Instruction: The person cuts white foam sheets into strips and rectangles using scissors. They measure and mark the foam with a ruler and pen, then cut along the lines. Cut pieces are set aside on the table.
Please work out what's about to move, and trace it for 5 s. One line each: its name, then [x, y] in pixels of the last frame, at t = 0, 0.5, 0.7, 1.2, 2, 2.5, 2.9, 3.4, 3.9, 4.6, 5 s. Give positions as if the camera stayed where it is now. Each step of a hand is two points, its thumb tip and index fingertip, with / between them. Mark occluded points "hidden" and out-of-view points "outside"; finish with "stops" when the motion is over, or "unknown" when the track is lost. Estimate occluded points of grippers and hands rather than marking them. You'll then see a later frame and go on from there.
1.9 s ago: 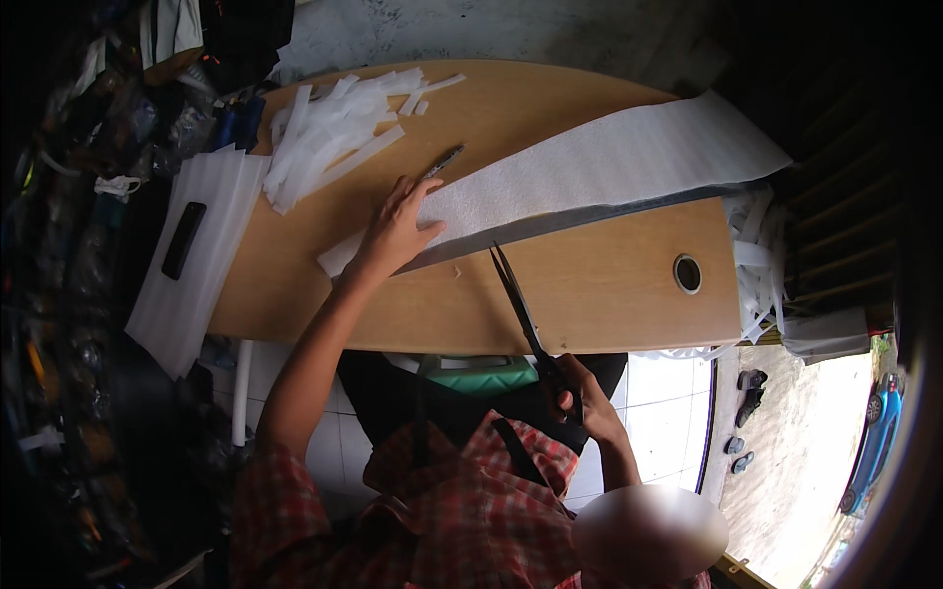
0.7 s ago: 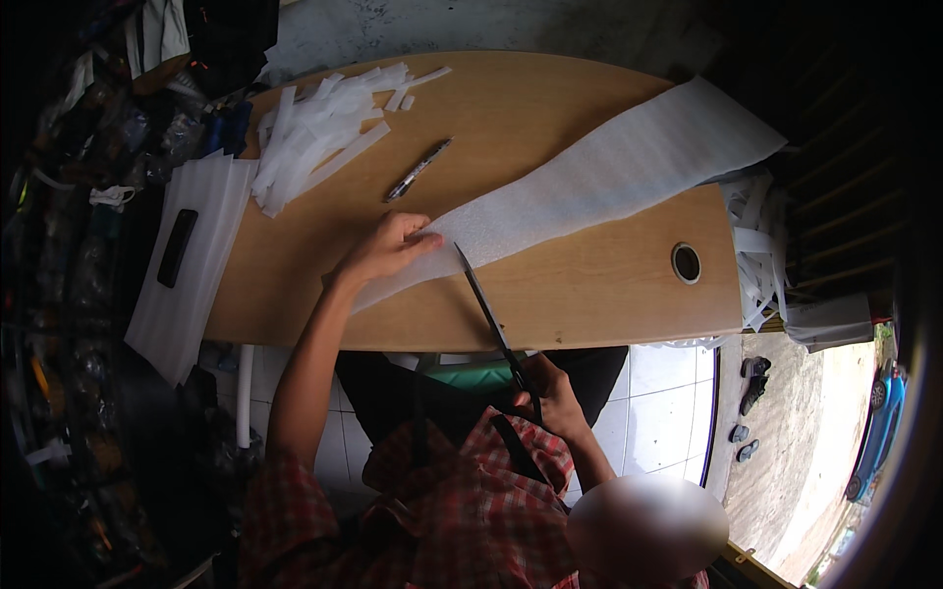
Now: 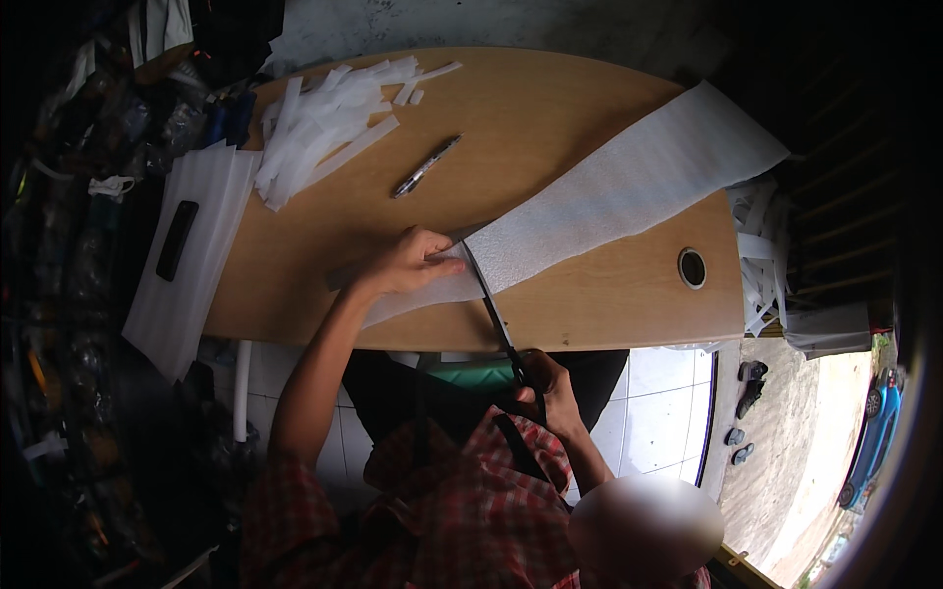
black scissors: [510, 345] [503, 335] [501, 326] [493, 252] [480, 348] [485, 347] [488, 343] [487, 346] [491, 337] [489, 343] [483, 334]
long white foam sheet: [589, 203] [632, 182] stops
narrow white foam rectangle: hidden [405, 283] [399, 275] [442, 258] [421, 218] [433, 225] [438, 234] [439, 240] [452, 258] [458, 279] [453, 273]
left hand: [462, 268]/[436, 273] [419, 230]/[407, 247] [371, 208]/[374, 218] [440, 281]/[443, 288] [430, 250]/[419, 243] [446, 246]/[443, 247] [455, 259]/[449, 268] [443, 246]/[446, 260] [452, 255]/[443, 291] [462, 265]/[461, 282] [447, 239]/[441, 264]
right hand: [513, 398]/[514, 367] [509, 402]/[520, 374] [515, 402]/[507, 372] [457, 315]/[477, 302] [491, 426]/[484, 369] [479, 428]/[495, 385] [492, 421]/[500, 388] [490, 417]/[500, 384] [497, 413]/[502, 378] [490, 416]/[499, 386] [484, 408]/[493, 378]

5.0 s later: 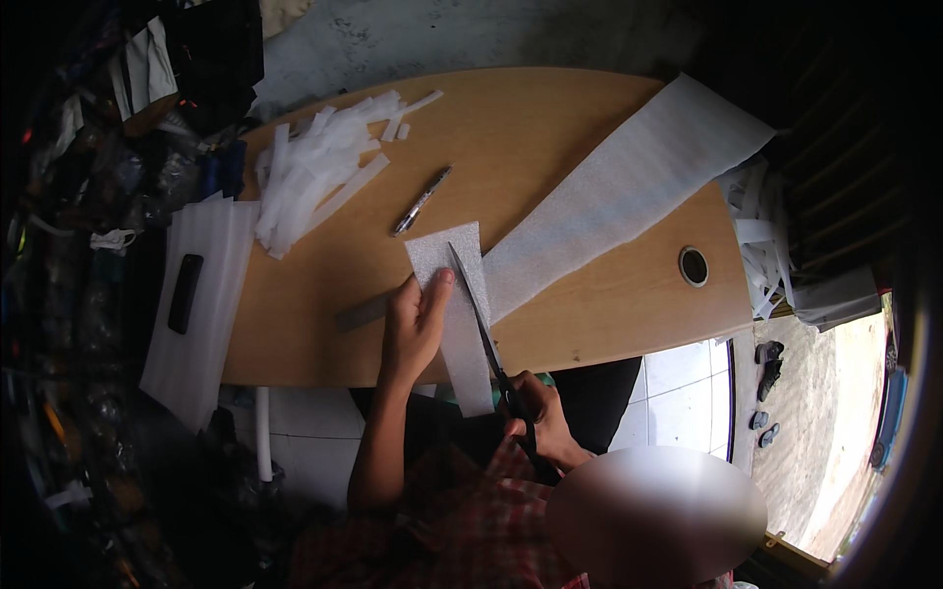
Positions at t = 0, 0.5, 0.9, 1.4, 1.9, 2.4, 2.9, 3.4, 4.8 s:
black scissors: [494, 361] [496, 352] [493, 350] [507, 307] [587, 278] [576, 280] [573, 278] [563, 260] [530, 190]
long white foam sheet: [626, 188] [626, 188] [626, 188] [626, 188] [626, 188] [626, 188] [626, 188] [620, 188] [545, 189]
narrow white foam rectangle: [457, 306] [459, 324] [448, 335] [421, 398] [395, 256] hidden hidden hidden hidden
small white foam strip: hidden hidden [464, 279] [464, 279] [464, 279] [464, 279] [435, 216] hidden hidden
left hand: [446, 274]/[444, 298] [460, 284]/[454, 316] [453, 293]/[451, 317] [468, 392]/[438, 370] [356, 273]/[353, 276] [369, 202]/[350, 202] [429, 234]/[410, 228] [473, 282]/[453, 240] [340, 260]/[357, 235]
right hand: [503, 433]/[509, 401] [510, 425]/[508, 393] [501, 408]/[504, 387] [500, 376]/[518, 362] [565, 324]/[574, 323] [566, 319]/[572, 320] [561, 324]/[569, 320] [555, 306]/[572, 307] [534, 245]/[565, 233]

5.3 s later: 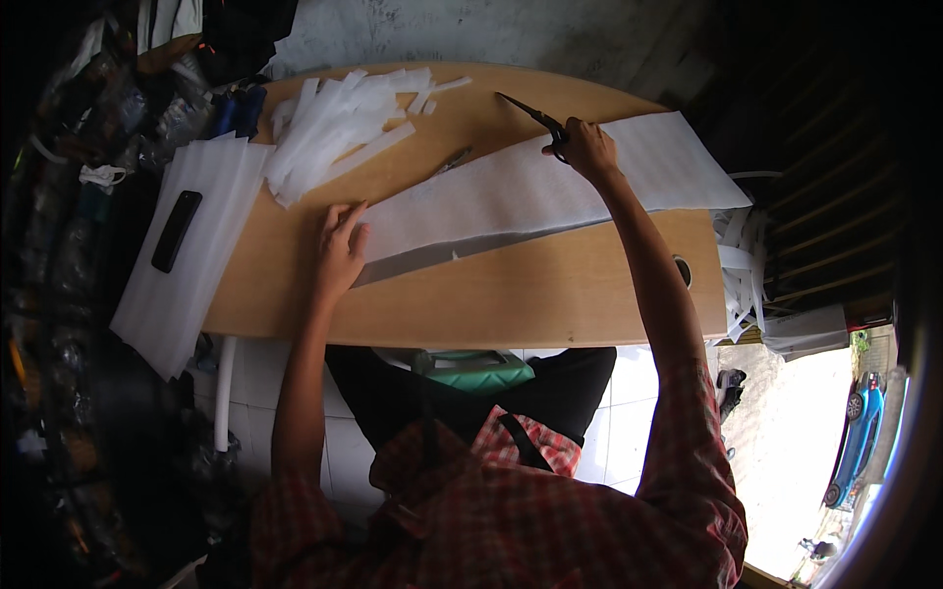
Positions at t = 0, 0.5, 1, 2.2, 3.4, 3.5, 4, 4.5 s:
black scissors: [545, 121] [530, 102] stops
long white foam sheet: [548, 186] [543, 186] [522, 199] [537, 192] [543, 186] stops
pen: [452, 161] [452, 161] [435, 172] [490, 177] [529, 177] [539, 177] [529, 173] [539, 181]
left hand: [366, 226]/[365, 201] [391, 237]/[378, 202] [359, 228]/[371, 206] [334, 233]/[347, 210] [441, 256]/[458, 232] [443, 255]/[460, 232] [444, 256]/[461, 234] [446, 262]/[460, 233]
right hand: [544, 150]/[569, 144] [550, 125]/[554, 113] [467, 161]/[446, 158] [470, 229]/[471, 194] [484, 202]/[484, 189] [503, 179]/[490, 187] [504, 173]/[496, 183] [497, 180]/[496, 189]

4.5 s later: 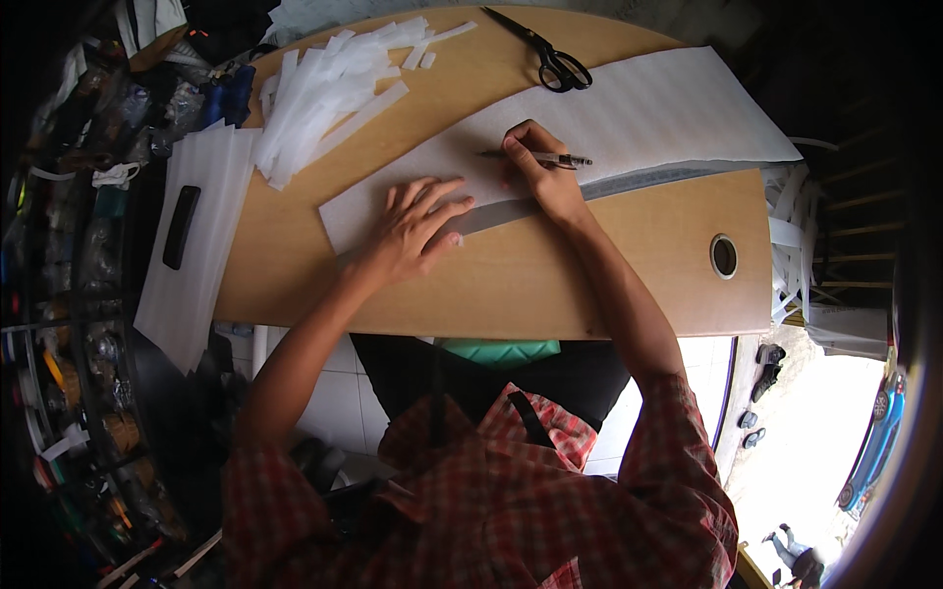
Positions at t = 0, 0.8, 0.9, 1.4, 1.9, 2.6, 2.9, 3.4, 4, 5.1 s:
black scissors: [539, 44] [539, 44] [539, 44] [539, 44] [539, 44] [539, 44] [539, 44] [539, 44] [539, 44] [597, 171]
pen: [536, 156] [528, 178] [527, 180] [525, 182] [529, 182] [525, 181] [522, 186] [521, 191] [477, 103] [473, 97]
right hand: [505, 141]/[506, 150] [492, 160]/[509, 181] [491, 163]/[506, 180] [495, 170]/[505, 181] [496, 171]/[507, 186] [497, 160]/[507, 183] [501, 159]/[512, 186] [500, 164]/[511, 186] [496, 84]/[490, 71] [649, 268]/[601, 243]

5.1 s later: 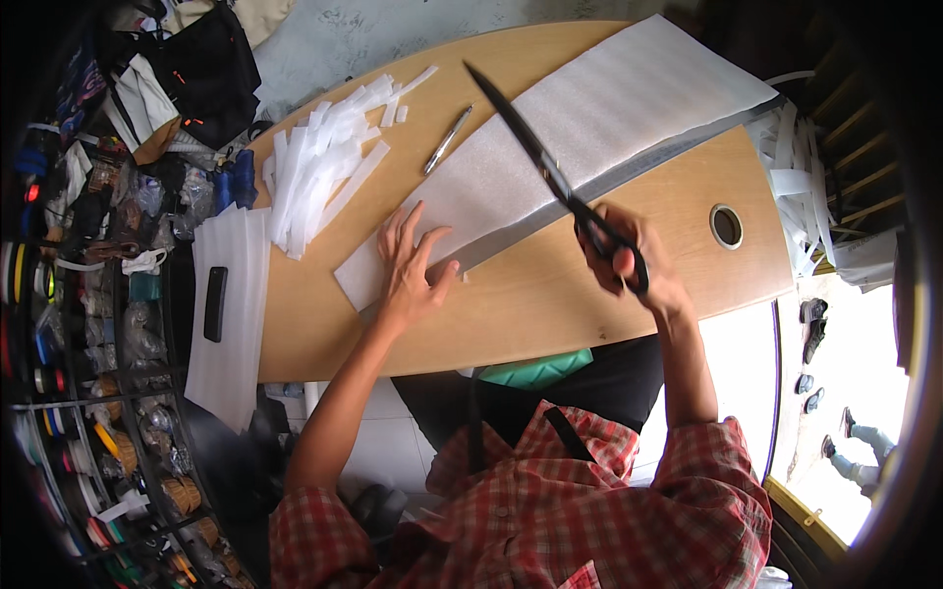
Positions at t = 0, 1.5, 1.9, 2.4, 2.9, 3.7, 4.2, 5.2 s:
black scissors: [558, 183] [548, 351] [549, 352] [548, 353] [547, 352] [543, 351] [543, 343] [530, 343]
long white foam sheet: [553, 147] [553, 170] [553, 172] [557, 175] [556, 181] [560, 183] [567, 191] [614, 138]
left hand: [452, 260]/[448, 234] [477, 287]/[480, 280] [477, 288]/[481, 283] [476, 290]/[480, 287] [478, 303]/[477, 289] [468, 305]/[474, 292] [480, 322]/[486, 309] [405, 354]/[397, 344]
right hand: [623, 262]/[587, 248] [565, 395]/[570, 382] [565, 394]/[571, 384] [558, 397]/[570, 382] [553, 396]/[571, 381] [546, 394]/[566, 382] [550, 383]/[560, 369] [543, 393]/[554, 371]

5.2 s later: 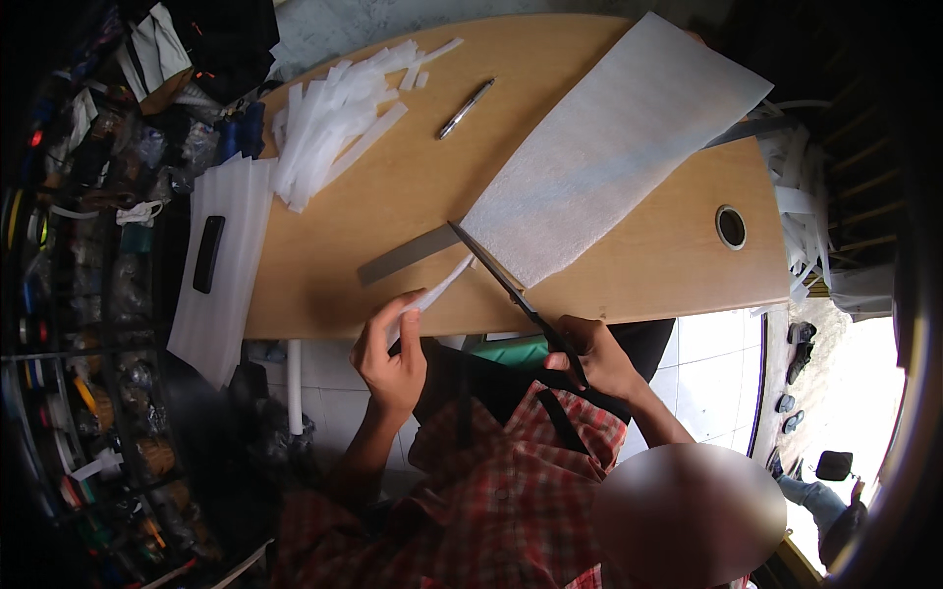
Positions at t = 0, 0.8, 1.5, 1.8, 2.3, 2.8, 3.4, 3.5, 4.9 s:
black scissors: [533, 315] [585, 268] [547, 313] [529, 307] [548, 309] [534, 312] [541, 315] [537, 316] [522, 327]
wide white foam rectangle: [432, 296] [510, 256] [461, 182] [434, 181] [463, 157] [453, 166] [467, 176] [464, 184] [468, 223]
left hand: [406, 311]/[398, 301] [521, 304]/[509, 281] [483, 225]/[459, 200] [459, 221]/[432, 196] [496, 206]/[471, 185] [483, 212]/[457, 205] [489, 226]/[458, 203] [489, 233]/[457, 204] [474, 238]/[479, 248]
right hand: [542, 366]/[552, 349] [552, 326]/[568, 314] [536, 378]/[549, 358] [523, 377]/[541, 351] [550, 392]/[558, 346] [541, 394]/[555, 359] [534, 390]/[558, 367] [532, 387]/[556, 368] [511, 403]/[537, 369]

